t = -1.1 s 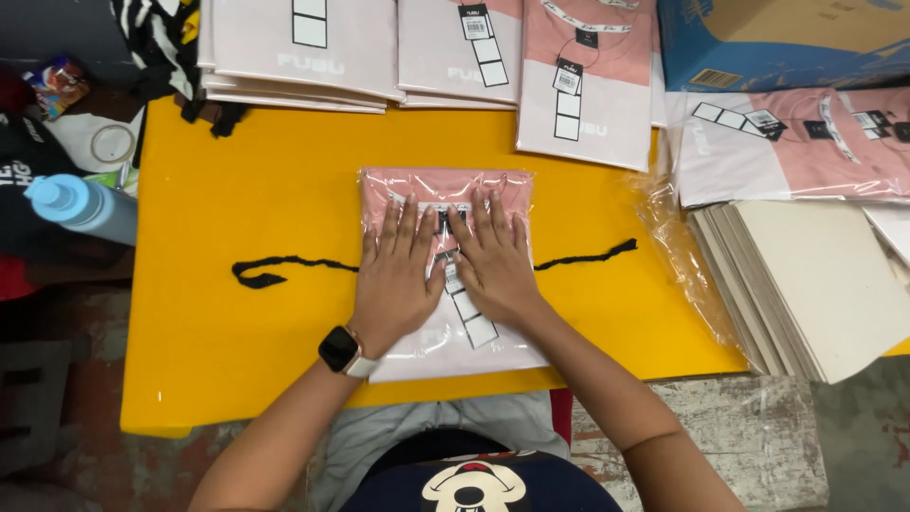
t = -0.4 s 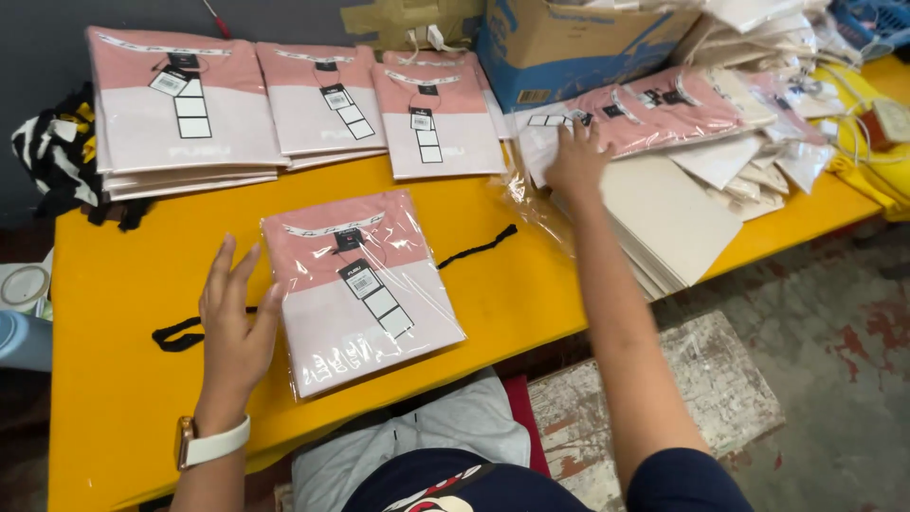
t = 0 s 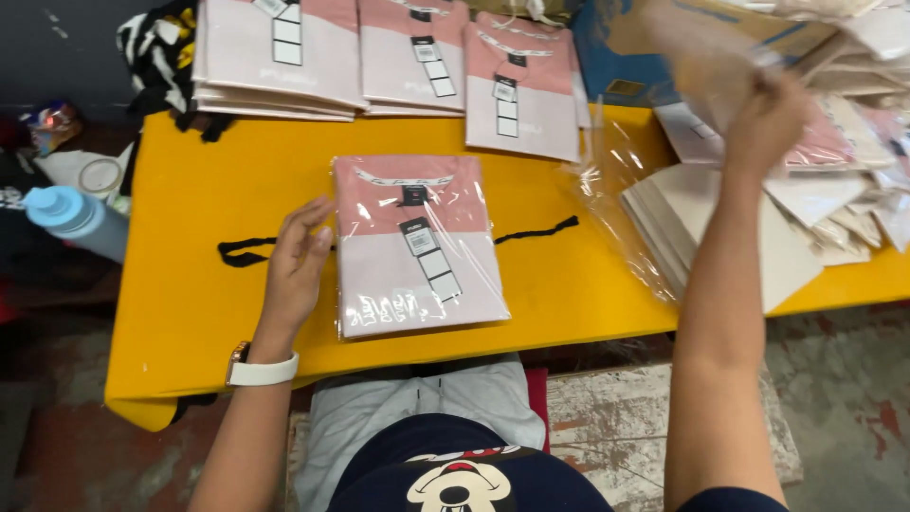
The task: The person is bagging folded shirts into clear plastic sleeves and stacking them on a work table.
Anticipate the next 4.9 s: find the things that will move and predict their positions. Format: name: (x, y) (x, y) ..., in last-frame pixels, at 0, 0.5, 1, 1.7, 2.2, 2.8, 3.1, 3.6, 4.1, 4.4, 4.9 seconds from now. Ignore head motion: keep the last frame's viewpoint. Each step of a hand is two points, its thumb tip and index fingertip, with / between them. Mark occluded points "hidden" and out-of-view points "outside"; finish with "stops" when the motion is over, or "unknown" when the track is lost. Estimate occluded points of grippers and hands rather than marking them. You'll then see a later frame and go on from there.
bagged pink and white shirt: (711, 64) (401, 224) (402, 232) (393, 211) (392, 148) (385, 127) (444, 178) (473, 195) (473, 195) hidden hidden
bagged pink and white shirt: (789, 139) (789, 139) (789, 139) (789, 139) (789, 139) (789, 139) (789, 139) (770, 120) (390, 205) (400, 200) (405, 199)
left hand: (326, 233)/(330, 206) (356, 269)/(330, 220) (359, 290)/(318, 253) (384, 249)/(355, 206) (406, 245)/(397, 196) (404, 243)/(394, 192) (407, 249)/(394, 204) (370, 244)/(364, 205) (344, 235)/(325, 212) (359, 224)/(336, 195) (354, 228)/(330, 197)
right hand: (762, 85)/(760, 71) (489, 268)/(463, 264) (480, 267)/(501, 224) (462, 233)/(470, 185) (423, 236)/(420, 192) (420, 233)/(416, 191) (421, 243)/(419, 194) (710, 118)/(721, 121) (476, 302)/(466, 301) (467, 324)/(463, 311) (489, 245)/(507, 209)

